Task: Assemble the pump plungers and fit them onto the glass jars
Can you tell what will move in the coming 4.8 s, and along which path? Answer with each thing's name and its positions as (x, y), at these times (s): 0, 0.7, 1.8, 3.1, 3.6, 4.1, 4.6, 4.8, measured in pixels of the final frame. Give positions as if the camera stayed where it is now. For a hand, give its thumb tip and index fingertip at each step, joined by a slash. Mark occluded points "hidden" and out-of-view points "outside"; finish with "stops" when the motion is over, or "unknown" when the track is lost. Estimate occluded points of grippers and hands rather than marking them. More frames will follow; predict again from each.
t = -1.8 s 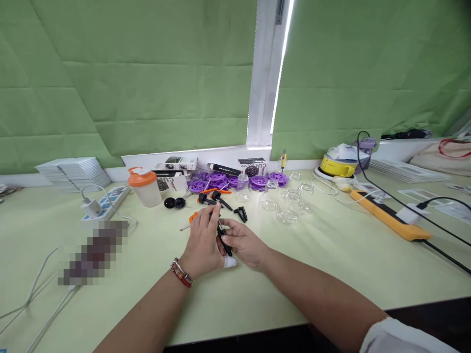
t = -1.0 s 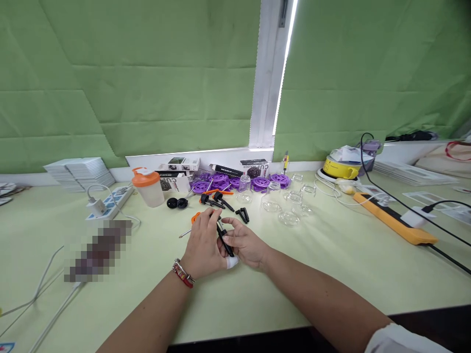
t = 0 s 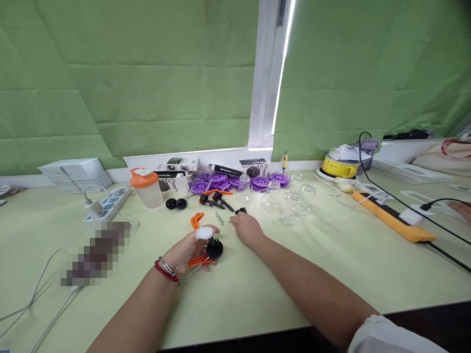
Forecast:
right hand: (234, 223)/(234, 228) (239, 228)/(237, 229) (219, 243)/(216, 242) (218, 242)/(217, 240) (217, 245)/(219, 240) (217, 247)/(219, 241) (217, 251)/(221, 241) (217, 251)/(222, 240)

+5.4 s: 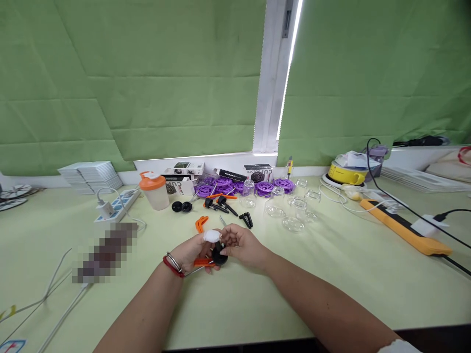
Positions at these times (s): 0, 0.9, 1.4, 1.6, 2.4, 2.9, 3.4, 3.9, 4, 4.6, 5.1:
black plunger assembly with orange lever: (219, 254) (219, 255) (218, 255) (218, 255) (217, 229) (206, 200) (195, 204) stops
black piston with metal rod: (187, 207) (187, 207) (187, 207) (187, 207) (187, 207) (187, 207) (187, 207) (182, 210) (181, 220) (177, 223) (205, 225)
orange bent lever: (203, 222) (203, 222) (203, 222) (203, 222) (203, 222) (203, 222) (203, 222) (203, 222) (203, 222) (200, 224) (250, 211)
left hand: (221, 235)/(230, 238) (221, 237)/(228, 241) (222, 236)/(228, 240) (220, 236)/(228, 239) (231, 264)/(223, 216) (184, 221)/(174, 218) (185, 223)/(174, 219) (175, 215)/(176, 217) (177, 213)/(178, 216) (171, 217)/(171, 216) (212, 221)/(213, 218)
right hand: (220, 255)/(225, 244) (220, 255)/(226, 245) (220, 255)/(223, 246) (220, 255)/(223, 246) (217, 244)/(219, 252) (209, 203)/(212, 204) (198, 205)/(199, 205) (188, 213)/(185, 210) (187, 225)/(181, 220) (201, 230)/(206, 235) (252, 218)/(255, 224)

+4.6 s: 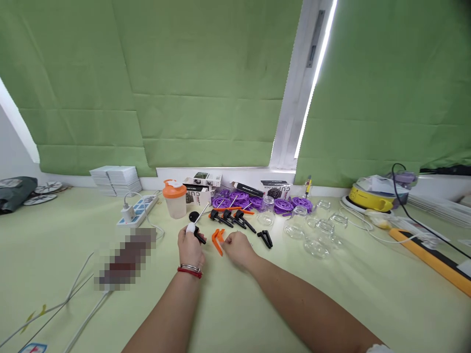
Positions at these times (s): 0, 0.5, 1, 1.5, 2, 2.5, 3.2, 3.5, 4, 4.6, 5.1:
black piston with metal rod: (197, 233) (227, 239) (235, 242) (243, 252) (249, 260) (221, 237) (223, 236) (227, 239) (252, 261) (252, 261) (244, 255)
orange bent lever: (220, 236) (276, 229) (278, 232) (264, 248) (261, 255) (228, 228) (227, 227) (234, 230) (263, 254) (268, 261) (256, 253)
left hand: (194, 226)/(194, 226) (237, 236)/(237, 233) (248, 241)/(245, 236) (260, 257)/(255, 243) (249, 244)/(257, 243) (220, 229)/(224, 223) (218, 228)/(222, 222) (223, 230)/(229, 225) (253, 247)/(259, 246) (253, 246)/(257, 254) (240, 235)/(253, 237)
right hand: (221, 243)/(226, 249) (280, 237)/(281, 244) (281, 241)/(281, 248) (271, 253)/(270, 261) (266, 257)/(265, 266) (254, 251)/(250, 255) (250, 248)/(249, 251) (256, 243)/(256, 244) (258, 228)/(258, 230) (251, 245)/(248, 248) (250, 258)/(238, 257)

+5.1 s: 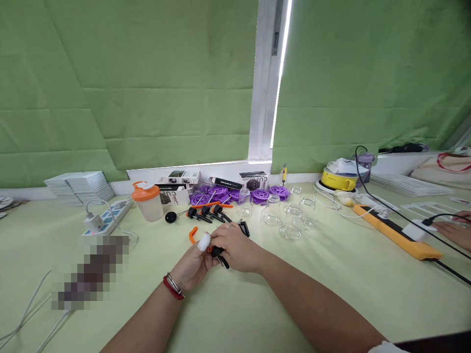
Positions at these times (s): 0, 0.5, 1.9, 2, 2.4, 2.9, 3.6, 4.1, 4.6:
black piston with metal rod: (216, 251) (217, 252) (207, 240) (207, 241) (208, 243) (208, 243) (209, 233) (217, 239) (220, 248)
orange bent lever: (225, 248) (215, 242) (209, 229) (209, 229) (210, 231) (210, 232) (217, 231) hidden hidden
black L-shaped handle: hidden hidden (229, 249) (229, 249) (228, 250) (229, 251) (220, 249) (225, 264) (226, 269)
left hand: (210, 233)/(224, 232) (227, 251)/(229, 246) (218, 239)/(215, 236) (221, 245)/(215, 235) (221, 249)/(216, 237) (223, 250)/(216, 240) (227, 250)/(211, 226) (235, 278)/(214, 219) (232, 274)/(224, 223)
right hand: (222, 253)/(210, 254) (225, 238)/(218, 232) (231, 254)/(228, 255) (232, 254)/(228, 255) (232, 254)/(228, 255) (233, 255)/(226, 255) (222, 256)/(215, 246) (222, 257)/(216, 248) (223, 257)/(217, 251)

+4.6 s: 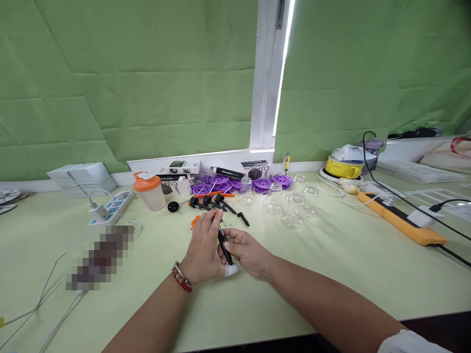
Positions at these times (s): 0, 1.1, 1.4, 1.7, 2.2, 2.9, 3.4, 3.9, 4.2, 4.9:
black piston with metal rod: (221, 235) (213, 251) stops
left hand: (233, 260)/(224, 211) (212, 228)/(222, 226) (214, 231)/(225, 228) (215, 231)/(226, 230) (214, 231)/(227, 230) (215, 233)/(222, 242) (217, 235)/(222, 242) (218, 235)/(223, 242) stops
right hand: (224, 244)/(219, 238) (233, 226)/(234, 231) (236, 224)/(233, 228) (235, 225)/(232, 228) (229, 228)/(225, 226) (216, 241)/(214, 241) (215, 245)/(215, 242) (216, 246)/(215, 242) (216, 244)/(214, 242) (216, 253)/(216, 241)

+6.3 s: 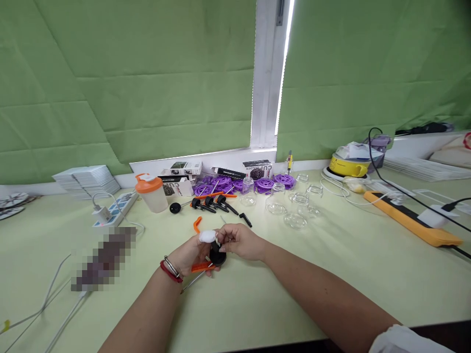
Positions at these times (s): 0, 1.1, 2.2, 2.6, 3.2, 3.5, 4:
black piston with metal rod: (217, 255) (217, 255) (202, 219) (194, 202) (184, 206) stops
black piston with metal rod: (175, 207) (175, 207) (175, 207) (174, 209) (167, 218) (168, 222) (160, 221)
orange bent lever: (201, 266) (201, 266) (198, 220) (198, 188) (188, 198) stops
black L-shaped handle: hidden hidden (215, 243) hidden hidden hidden (197, 212)
left hand: (217, 235)/(224, 244) (216, 234)/(225, 243) (226, 256)/(203, 200) (174, 211)/(173, 196) (164, 221)/(168, 220) (164, 224)/(167, 223) (158, 225)/(157, 214)
right hand: (220, 252)/(223, 244) (218, 251)/(220, 244) (204, 236)/(210, 246) (205, 206)/(207, 209) (197, 215)/(198, 212) (197, 214)/(199, 212) (199, 240)/(198, 231)

